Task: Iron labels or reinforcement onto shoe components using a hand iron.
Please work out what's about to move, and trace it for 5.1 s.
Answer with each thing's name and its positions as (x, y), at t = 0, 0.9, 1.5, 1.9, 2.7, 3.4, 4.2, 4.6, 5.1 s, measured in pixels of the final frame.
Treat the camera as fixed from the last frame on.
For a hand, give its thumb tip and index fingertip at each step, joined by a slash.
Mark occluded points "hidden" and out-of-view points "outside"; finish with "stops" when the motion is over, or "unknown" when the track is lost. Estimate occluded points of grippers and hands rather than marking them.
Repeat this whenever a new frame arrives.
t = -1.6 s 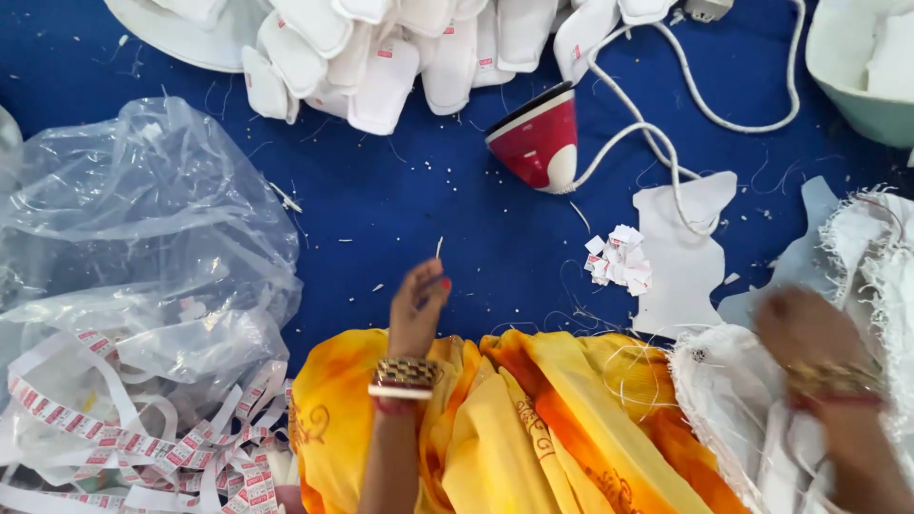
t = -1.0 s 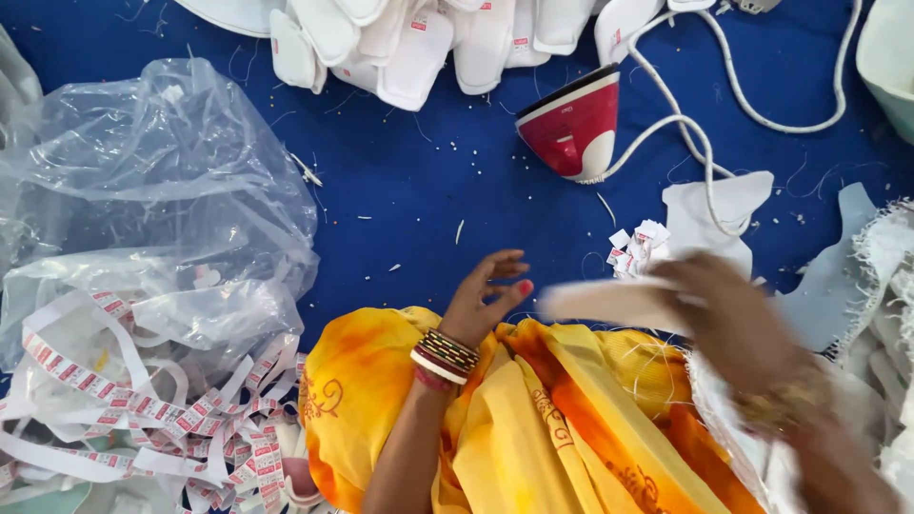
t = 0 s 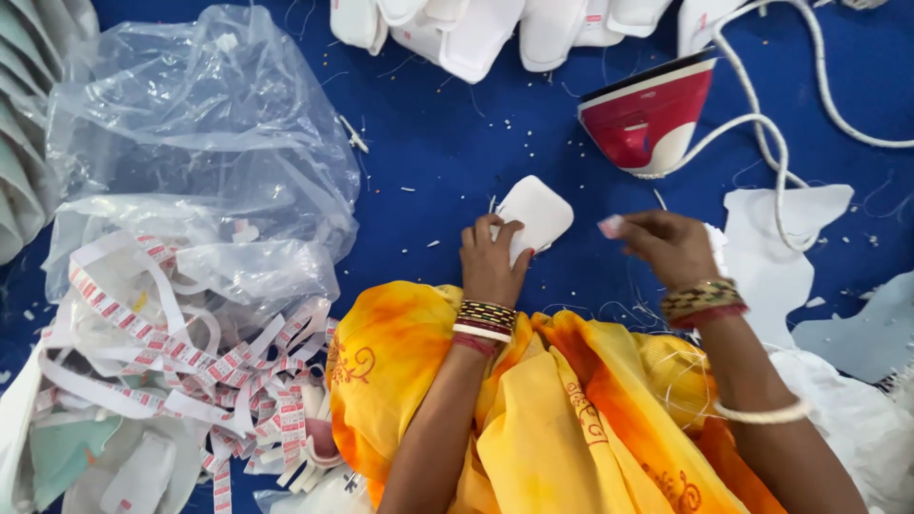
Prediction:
red and white hand iron: (650, 119) (650, 119) (579, 184) (578, 171) (564, 207) (663, 109) (654, 102) stops
white padded shoe tongue: (531, 217) (536, 214) (531, 214) (536, 211) (520, 236) outside hidden hidden hidden
small red and white label: (611, 226) (544, 206) hidden hidden hidden outside hidden hidden hidden
left hand: (528, 252)/(519, 223) (531, 250)/(537, 210) (528, 254)/(536, 211) (531, 248)/(535, 209) (526, 256)/(491, 218) outside (515, 245)/(517, 224) (529, 248)/(528, 230) (509, 230)/(512, 219)
right hand: (614, 227)/(620, 221) (605, 196)/(641, 181) (550, 181)/(594, 166) (534, 169)/(576, 162) (522, 209)/(559, 198) (647, 146)/(669, 115) unknown

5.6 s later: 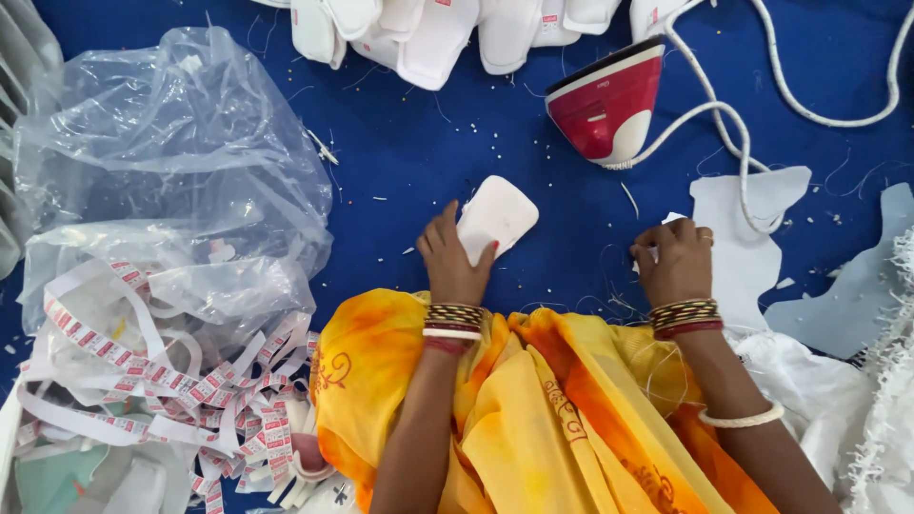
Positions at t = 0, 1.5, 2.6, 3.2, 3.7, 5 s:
red and white hand iron: (607, 107) (607, 107) (532, 183) (527, 212) (540, 97) (595, 100)
white padded shoe tongue: (496, 218) (496, 221) (494, 226) (490, 239) (482, 224) hidden
left hand: (493, 240)/(460, 207) (500, 257)/(497, 217) (495, 266)/(474, 226) (501, 264)/(462, 220) (468, 237)/(450, 218) (504, 251)/(503, 232)
right hand: (636, 245)/(643, 241) (549, 200)/(574, 185) (489, 185)/(531, 174) (482, 207)/(520, 195) (530, 133)/(560, 113) unknown

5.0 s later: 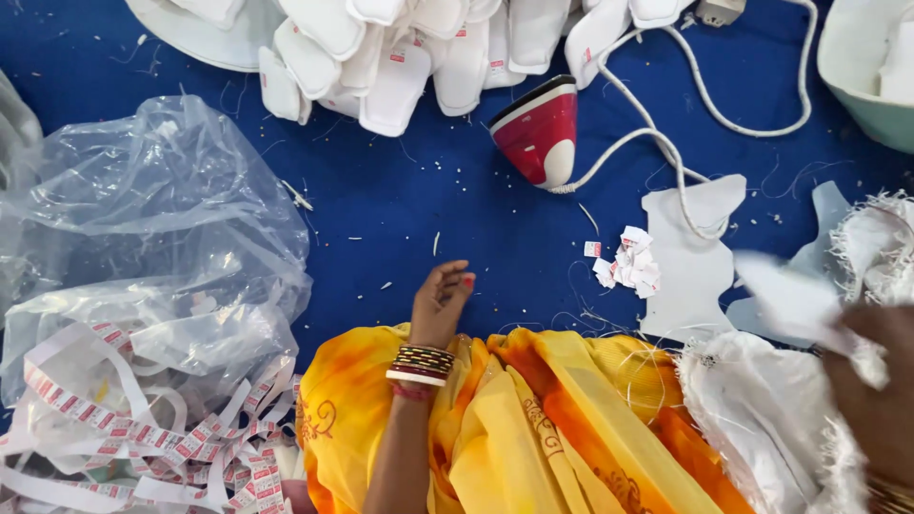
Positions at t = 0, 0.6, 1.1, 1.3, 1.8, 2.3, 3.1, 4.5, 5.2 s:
red and white hand iron: (538, 136) (538, 136) (538, 136) (538, 136) (538, 136) (538, 136) (538, 136) (474, 237) (470, 225)
white padded shoe tongue: hidden (469, 276) (469, 261) (468, 258) (469, 276) (469, 267) (471, 257) (467, 277) (470, 277)
small red and white label: hidden hidden (504, 241) (475, 244) (476, 242) (476, 250) (471, 243) hidden hidden
left hand: (466, 281)/(463, 262) (447, 278)/(437, 253) (462, 285)/(457, 251) (465, 280)/(455, 277) (262, 292)/(249, 294) (461, 294)/(466, 264) (466, 298)/(468, 251) (458, 296)/(440, 274) (464, 294)/(431, 272)

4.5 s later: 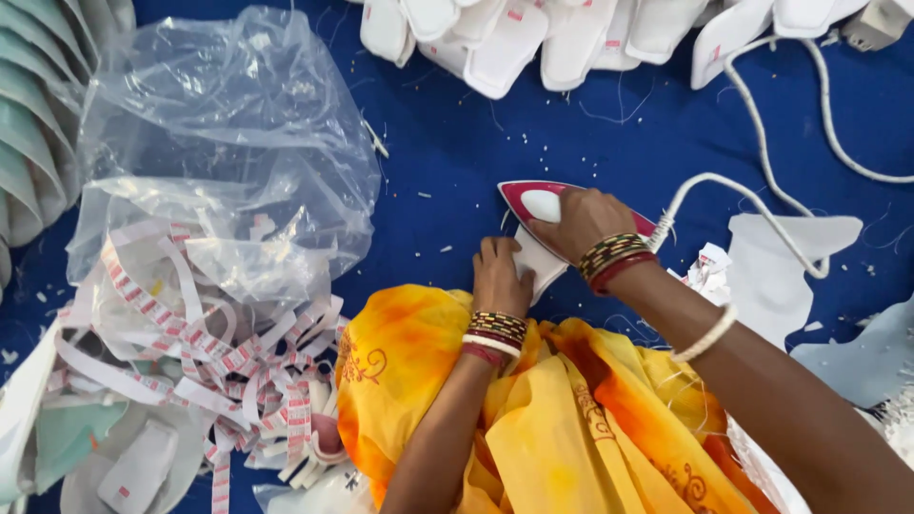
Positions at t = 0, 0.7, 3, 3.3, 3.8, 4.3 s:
red and white hand iron: (564, 221) (563, 208) (665, 128) stops
left hand: (530, 276)/(519, 250) (534, 276)/(506, 246) (541, 243)/(542, 229) (538, 244)/(538, 231) (543, 244)/(545, 231) (552, 249)/(550, 234)
right hand: (529, 226)/(565, 214) (533, 205)/(572, 191) outside outside outside unknown

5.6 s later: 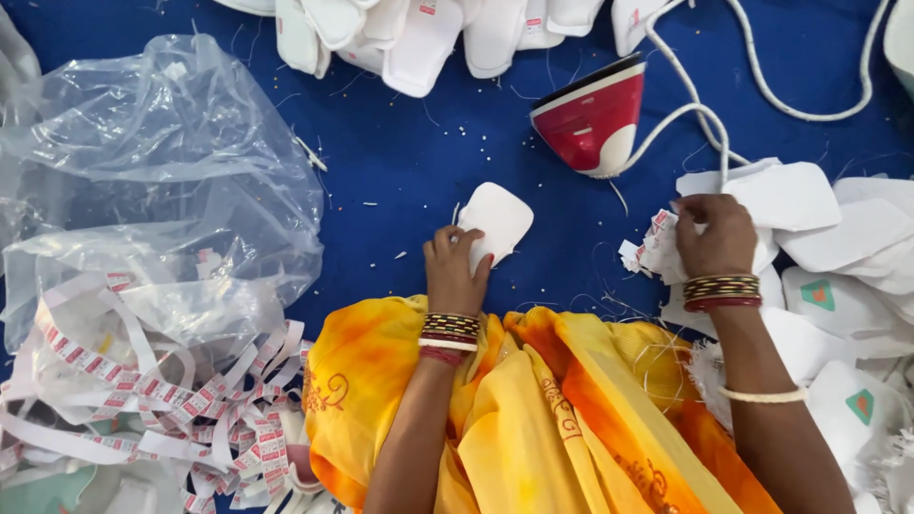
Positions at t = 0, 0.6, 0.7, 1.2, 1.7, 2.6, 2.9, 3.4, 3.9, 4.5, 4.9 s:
red and white hand iron: (593, 121) (593, 121) (593, 121) (593, 121) (583, 105) (509, 194) (509, 203) (505, 196) (610, 109) (594, 108) (594, 108)
white padded shoe tongue: (494, 224) (493, 230) (492, 229) (487, 227) (495, 227) (491, 237) (489, 246) (488, 246) outside hidden hidden
white padded shoe tongue: (780, 197) (780, 197) (780, 197) (780, 197) (780, 197) (780, 197) (780, 197) (780, 197) (780, 197) (787, 207) (496, 235)
small red and white label: hidden (502, 223) (502, 220) (498, 218) (499, 218) hidden hidden hidden outside hidden hidden
left hand: (488, 256)/(479, 232) (494, 262)/(489, 240) (494, 265)/(489, 241) (491, 265)/(494, 220) (493, 265)/(493, 221) (490, 264)/(470, 238) (493, 265)/(466, 237) (496, 265)/(461, 232) (429, 28)/(393, 7) (487, 254)/(485, 232) (492, 253)/(476, 225)
right hand: (679, 211)/(677, 205) (502, 223)/(499, 206) (502, 221)/(500, 211) (506, 208)/(505, 197) (574, 149)/(585, 121) (473, 198)/(511, 180) (466, 210)/(505, 190) (464, 206)/(507, 185) (598, 147)/(617, 124) (759, 214)/(776, 215) (574, 258)/(578, 236)

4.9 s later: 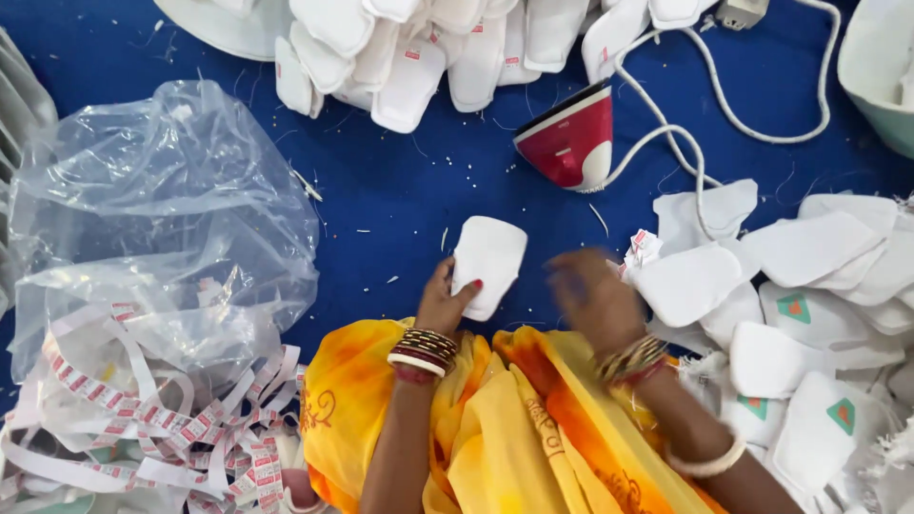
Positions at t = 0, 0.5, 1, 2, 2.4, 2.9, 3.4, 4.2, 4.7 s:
red and white hand iron: (568, 140) (568, 140) (568, 140) (568, 140) (568, 140) (539, 155) (517, 209) (496, 218) (483, 185)
white padded shoe tongue: (487, 266) (485, 242) (488, 244) (483, 244) (483, 245) (491, 244) (489, 249) stops
small red and white label: hidden hidden (632, 252) (488, 233) (483, 233) (488, 233) hidden hidden (495, 239)
left hand: (481, 283)/(466, 257) (483, 276)/(448, 231) (486, 278)/(458, 238) (488, 281)/(475, 239) (486, 282)/(479, 235) (489, 284)/(480, 235) (490, 283)/(478, 237) (493, 281)/(453, 249) (490, 285)/(453, 256)
right hand: (557, 285)/(560, 264) (641, 244)/(650, 240) (635, 260)/(641, 248) (492, 231)/(495, 220) (505, 233)/(519, 220) (520, 164)/(547, 148) (475, 220)/(508, 198) (456, 223)/(493, 205) (463, 192)/(495, 167)

